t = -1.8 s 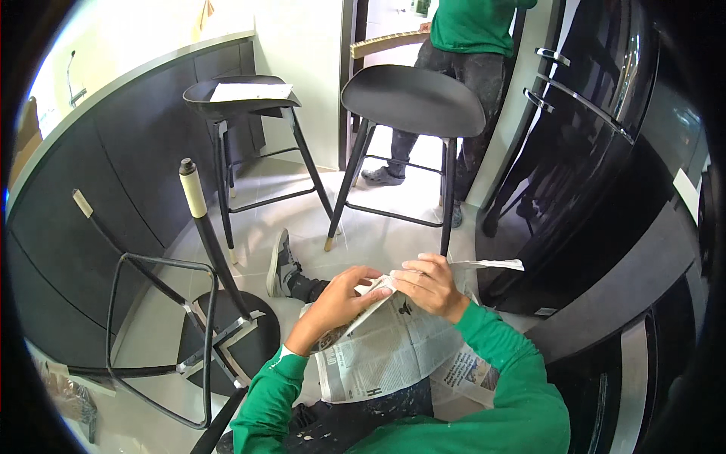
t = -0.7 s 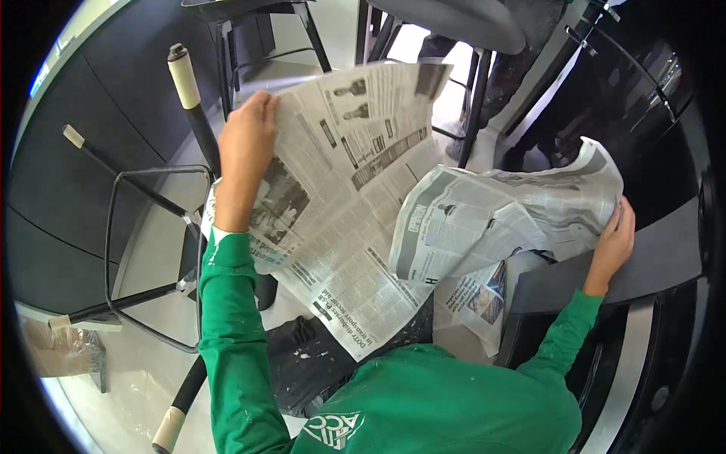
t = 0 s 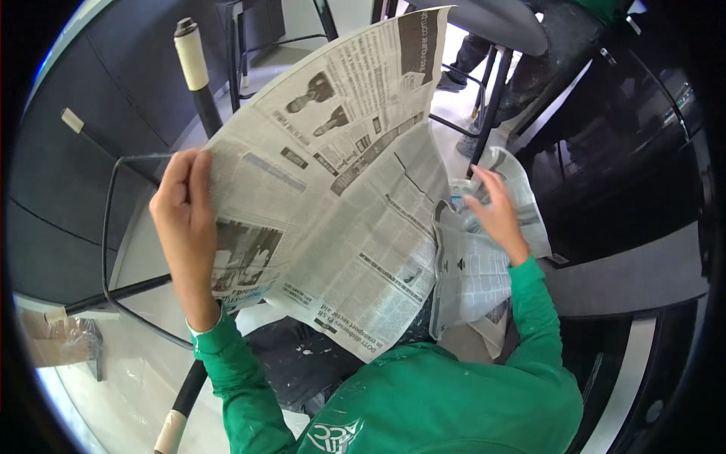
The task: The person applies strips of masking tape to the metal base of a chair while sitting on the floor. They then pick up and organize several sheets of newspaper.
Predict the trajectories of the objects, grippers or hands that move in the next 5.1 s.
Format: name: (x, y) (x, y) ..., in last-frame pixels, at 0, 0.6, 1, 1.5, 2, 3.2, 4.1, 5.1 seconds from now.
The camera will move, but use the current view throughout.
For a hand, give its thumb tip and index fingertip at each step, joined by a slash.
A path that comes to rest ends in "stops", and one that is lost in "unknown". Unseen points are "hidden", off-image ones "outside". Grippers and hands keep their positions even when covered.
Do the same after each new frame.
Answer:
newspaper sheet with orange food expo ad: (340, 204) (346, 211) (427, 175) (614, 137) (478, 296) (350, 227) (372, 257) (317, 233)
newspaper sheet with blue banner: hidden hidden hidden (428, 211) (443, 254) stops
black-and-white newspaper sheet: (482, 250) (498, 253) stops
left hand: (203, 156)/(204, 158) (174, 190)/(183, 195) (231, 162)/(239, 167) (490, 216)/(490, 210) (365, 266)/(355, 259) (260, 292)/(255, 291) (324, 268)/(290, 229) (307, 305)/(297, 283)
right hand: (472, 194)/(480, 166) (431, 117)/(430, 115) (581, 95)/(575, 89) unknown

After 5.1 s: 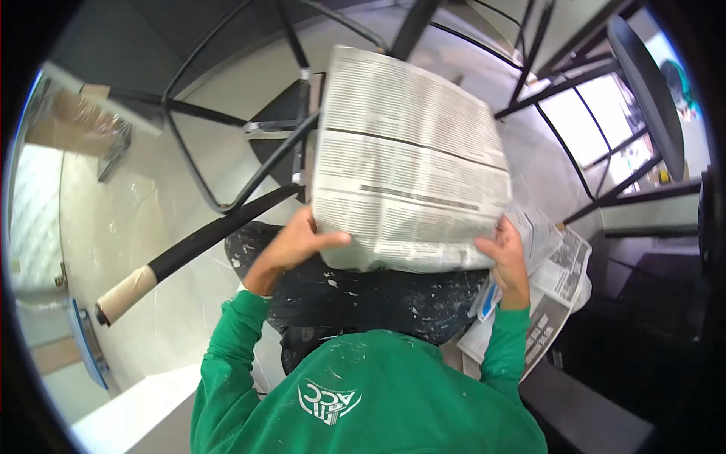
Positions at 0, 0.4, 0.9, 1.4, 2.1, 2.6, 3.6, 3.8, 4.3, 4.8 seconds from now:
newspaper sheet with orange food expo ad: (408, 170) (478, 224) (473, 229) (551, 176) (618, 130) (547, 165) (507, 190) (465, 165) (373, 195) (356, 186)
left hand: (350, 235)/(352, 205) (416, 234)/(421, 213) (430, 195)/(440, 190) (434, 156)/(455, 149) (434, 68)/(449, 74) (442, 51)/(456, 47) (467, 164)/(469, 148) (403, 160)/(408, 149) (304, 211)/(306, 178) (281, 212)/(278, 181)
right hand: (471, 243)/(476, 212) (572, 255)/(583, 219) (546, 231)/(543, 216) (611, 254)/(618, 236) (642, 260)/(654, 253) (623, 219)/(629, 198) (652, 118)/(648, 95) unknown

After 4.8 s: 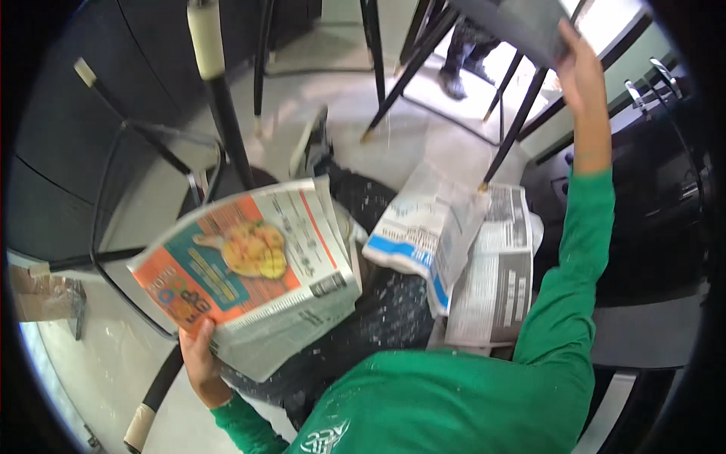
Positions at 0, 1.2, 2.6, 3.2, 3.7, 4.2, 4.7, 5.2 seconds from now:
newspaper sheet with orange food expo ad: (255, 272) (272, 285) (267, 271) (245, 268) (237, 274) (244, 271) (257, 259) (262, 255)
left hand: (207, 325)/(196, 299) (199, 294)/(209, 287) (174, 276)/(175, 275) (175, 281)/(172, 279) (176, 288)/(167, 277) (172, 280)/(165, 270) (164, 274)/(168, 264) (164, 273)/(169, 267)
right hand: (562, 27)/(553, 25) (334, 216)/(327, 206) (324, 213)/(314, 181) (325, 226)/(336, 191) (331, 227)/(331, 191) (327, 207)/(328, 184) (323, 199)/(326, 170) (333, 183)/(326, 174)

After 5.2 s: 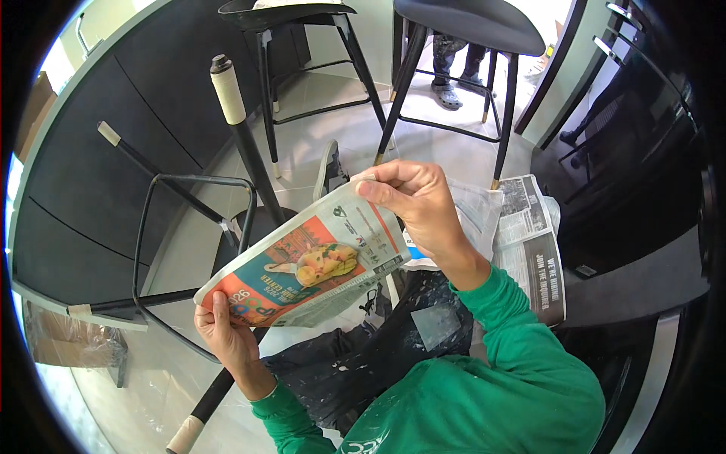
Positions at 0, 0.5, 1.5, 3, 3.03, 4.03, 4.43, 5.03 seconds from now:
newspaper sheet with orange food expo ad: (309, 261) (309, 265) (318, 264) (377, 273) (379, 270) (380, 234) (405, 230) (386, 237)
left hand: (214, 295)/(219, 289) (206, 300)/(214, 292) (222, 291)/(231, 285) (292, 307)/(286, 291) (289, 304)/(285, 301) (265, 292)/(316, 250) (366, 307)/(374, 288) (323, 270)/(336, 253)
right hand: (362, 186)/(354, 182) (364, 185)/(355, 182) (400, 173)/(390, 171) (402, 166)/(394, 165) (407, 161)/(400, 160) (452, 164)/(444, 166) (468, 172)/(461, 174) (460, 187)/(455, 187)

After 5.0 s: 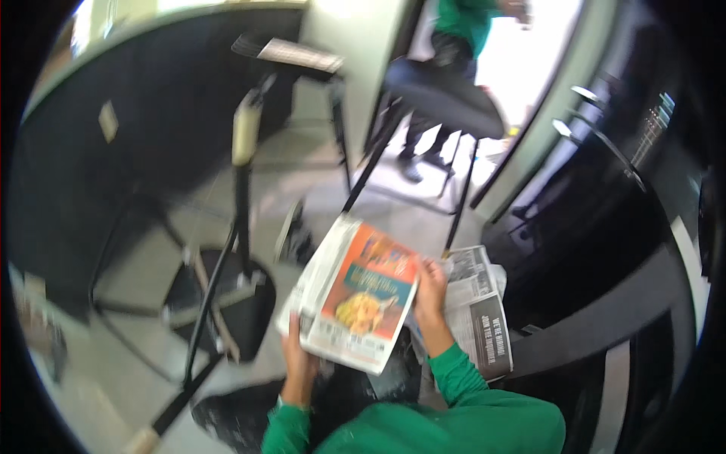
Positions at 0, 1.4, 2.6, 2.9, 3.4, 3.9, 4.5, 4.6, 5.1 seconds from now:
newspaper sheet with orange food expo ad: (354, 295) (330, 315) (326, 361) (327, 357) (334, 337) (333, 329) (335, 326) (341, 328) (348, 342)
flat gray metal scraper: (388, 377) (388, 377) (388, 377) (398, 380) (405, 380) (387, 396) (392, 356) (403, 345) (415, 344)
left hand: (293, 316)/(305, 304) (270, 330)/(278, 318) (286, 368)/(291, 362) (286, 367)/(291, 361) (302, 358)/(303, 352) (304, 352)/(304, 345) (304, 348)/(309, 342) (307, 347)/(313, 342) (316, 361)/(319, 357)
right hand: (422, 260)/(418, 260) (375, 265)/(361, 271) (395, 380)/(399, 348) (402, 378)/(408, 366) (408, 371)/(401, 366) (386, 385)/(378, 384) (390, 347)/(389, 346) (398, 333)/(398, 332) (408, 328)/(412, 326)

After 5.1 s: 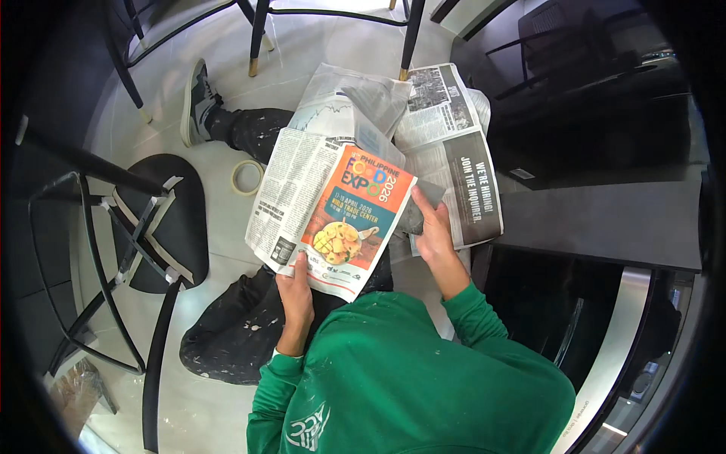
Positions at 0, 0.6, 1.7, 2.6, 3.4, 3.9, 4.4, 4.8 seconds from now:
flat gray metal scraper: (420, 208) (415, 196) (407, 197) (408, 203) (404, 171) (378, 150) (373, 144) (363, 140)
left hand: (303, 255)/(300, 244) (378, 221)/(359, 187) (395, 211)/(369, 173) (407, 224)/(369, 174) (412, 224)/(375, 175) (414, 226)/(380, 176) (378, 198)/(332, 162) (398, 211)/(347, 170)
right hand: (414, 191)/(412, 184) (404, 184)/(410, 175) (409, 177)/(409, 180) (403, 180)/(402, 172) (390, 164)/(398, 158) (372, 153)/(382, 145) (369, 148)/(379, 141) (362, 145)/(373, 139)

